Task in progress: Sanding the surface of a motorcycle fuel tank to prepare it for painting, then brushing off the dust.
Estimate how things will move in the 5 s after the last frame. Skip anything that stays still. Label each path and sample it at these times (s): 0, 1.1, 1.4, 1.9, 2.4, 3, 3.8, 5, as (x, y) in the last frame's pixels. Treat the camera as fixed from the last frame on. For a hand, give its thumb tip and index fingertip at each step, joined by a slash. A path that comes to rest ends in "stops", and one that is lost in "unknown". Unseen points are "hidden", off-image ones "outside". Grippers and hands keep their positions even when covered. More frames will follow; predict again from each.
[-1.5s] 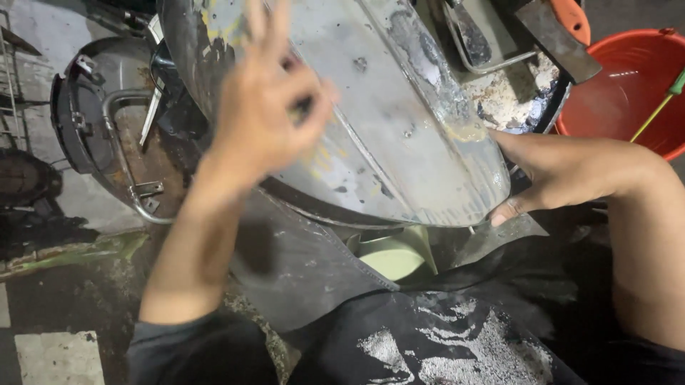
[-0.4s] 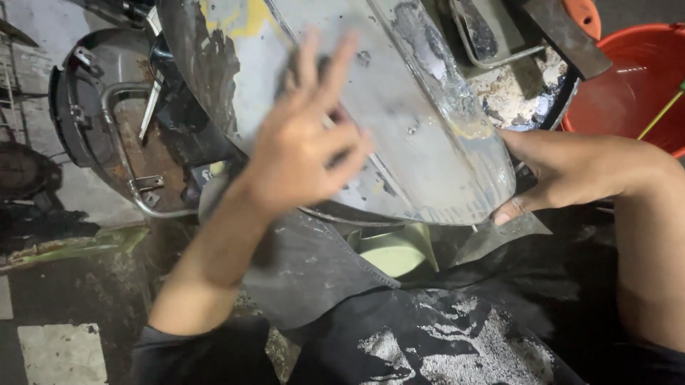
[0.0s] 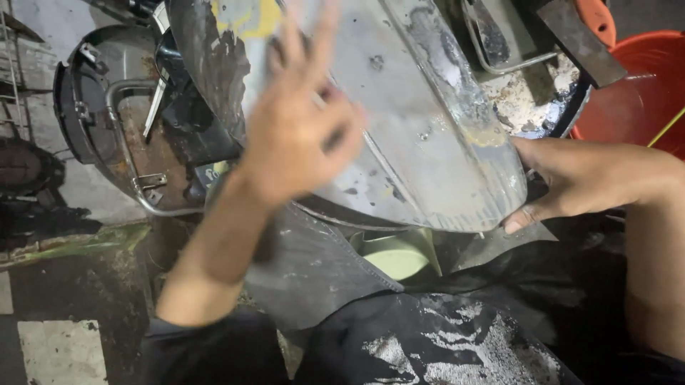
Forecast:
folded dark red sandpaper: (326, 98) (400, 201) (361, 151) (416, 225) (437, 168) (476, 194) (481, 171) (333, 37)
left hand: (353, 101)/(323, 122) (420, 197)/(400, 212) (381, 142)/(359, 163) (447, 217)/(428, 228) (457, 155)/(459, 96) (499, 173)/(478, 192) (498, 158)/(480, 161) (372, 51)/(353, 69)
right hand: (508, 230)/(526, 191) (503, 229)/(483, 178) (508, 229)/(479, 181) (511, 236)/(471, 171) (511, 233)/(495, 199) (512, 237)/(461, 165) (511, 238)/(472, 170) (477, 177)/(485, 80)

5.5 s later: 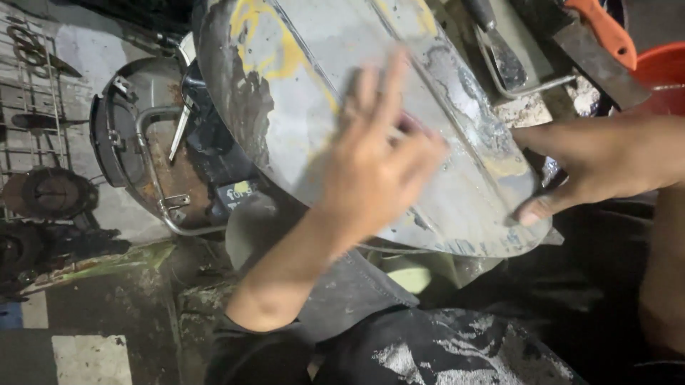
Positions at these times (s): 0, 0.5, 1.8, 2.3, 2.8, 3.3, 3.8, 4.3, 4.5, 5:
folded dark red sandpaper: (405, 126) (504, 205) hidden (516, 171) (500, 165) (525, 223) (492, 195) (478, 178) (499, 224) (469, 163)
left hand: (446, 131)/(416, 144) (528, 192)/(503, 207) (583, 232)/(546, 241) (540, 158)/(540, 74) (526, 153)/(538, 93) (553, 225)/(529, 226) (506, 167)/(508, 134) (511, 174)/(489, 171) (523, 222)/(499, 237) (492, 181)/(491, 185)
right hand: (522, 228)/(548, 181) (545, 240)/(504, 189) (555, 238)/(534, 227) (559, 240)/(507, 193) (557, 243)/(500, 192) (553, 240)/(515, 199) (558, 227)/(510, 175) (557, 232)/(511, 175) (558, 234)/(514, 172) (558, 231)/(542, 152)

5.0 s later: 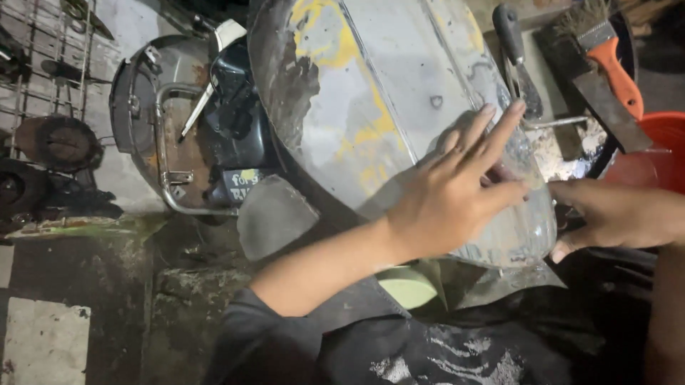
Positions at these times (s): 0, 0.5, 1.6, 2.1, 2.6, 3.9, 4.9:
folded dark red sandpaper: (495, 172) hidden (534, 223) (504, 151) (523, 215) (519, 164) (545, 206)
left hand: (514, 191)/(512, 195) (552, 230)/(527, 242) (559, 218)/(525, 236) (543, 180)/(527, 168) (545, 207)/(521, 211) (544, 159)/(542, 93) (569, 204)/(577, 144)
right hand: (554, 259)/(547, 185) (555, 253)/(526, 190) (556, 256)/(541, 198) (551, 257)/(531, 204) (554, 256)/(536, 201) (557, 253)/(527, 200) (556, 253)/(525, 204)

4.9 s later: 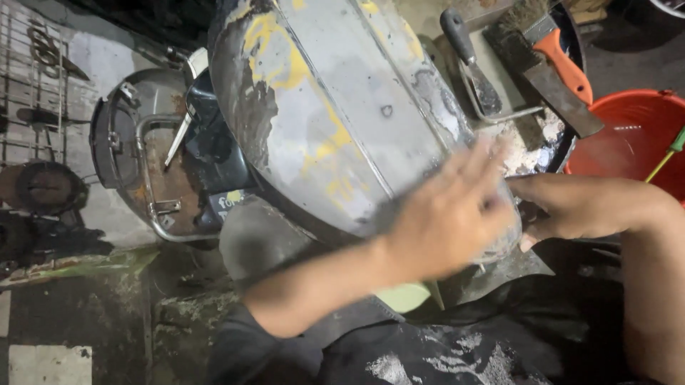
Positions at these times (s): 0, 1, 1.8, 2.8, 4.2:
folded dark red sandpaper: (490, 203) (434, 153) (405, 146) (394, 138) (358, 111)
orange-handled paintbrush: (550, 48) (550, 48) (552, 43) hidden (499, 142)
left hand: (512, 199)/(508, 142) (445, 175)/(470, 152) (411, 157)/(429, 154) (408, 151)/(410, 140) (360, 129)/(361, 114)
right hand: (526, 244)/(493, 199) (528, 253)/(506, 176) (559, 54)/(601, 26) unknown

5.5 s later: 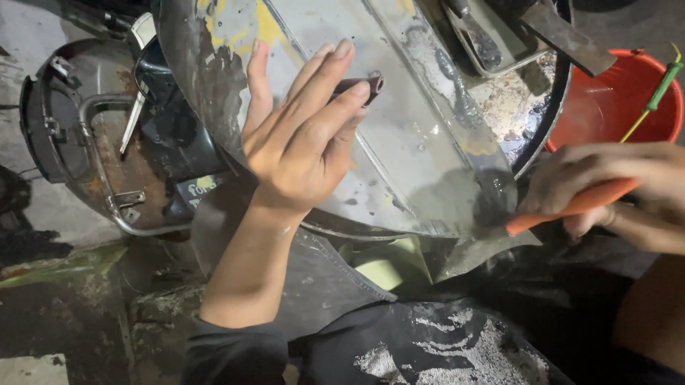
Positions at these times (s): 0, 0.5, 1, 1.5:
folded dark red sandpaper: (359, 88) (336, 83) (322, 82) (330, 86)
orange-handled paintbrush: (527, 221) (448, 112) (430, 190) (477, 231)
left hand: (362, 110)/(367, 90) (341, 105)/(342, 85) (327, 109)/(329, 86) (337, 112)/(338, 88)
right hand: (573, 219)/(554, 217) (498, 133)/(490, 151) (475, 184)/(466, 192) (502, 225)/(498, 229)

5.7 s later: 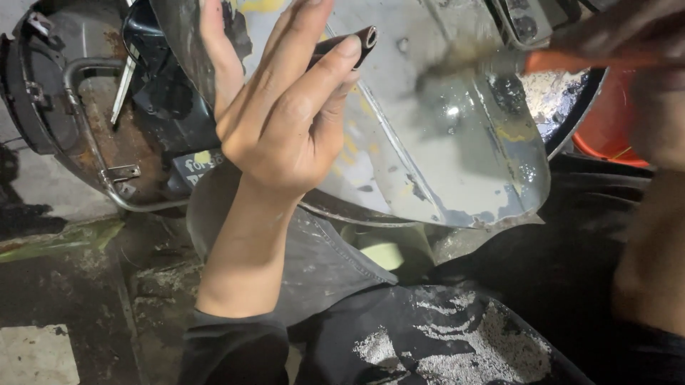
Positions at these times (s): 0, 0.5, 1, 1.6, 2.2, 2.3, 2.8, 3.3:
folded dark red sandpaper: (347, 47) (356, 47) (341, 38) (357, 36) stops
orange-handled paintbrush: (546, 61) (542, 164) (544, 156) (545, 147) (581, 119) (591, 85) (563, 169) (564, 96)
left hand: (351, 78)/(357, 55) (363, 75)/(365, 55) (348, 59)/(356, 47) (374, 51)/(376, 41) (375, 58)/(376, 42) (375, 57)/(377, 43) (372, 60)/(376, 41) (367, 63)/(374, 46)
right hand: (674, 61)/(576, 46) (571, 143)/(554, 143) unknown

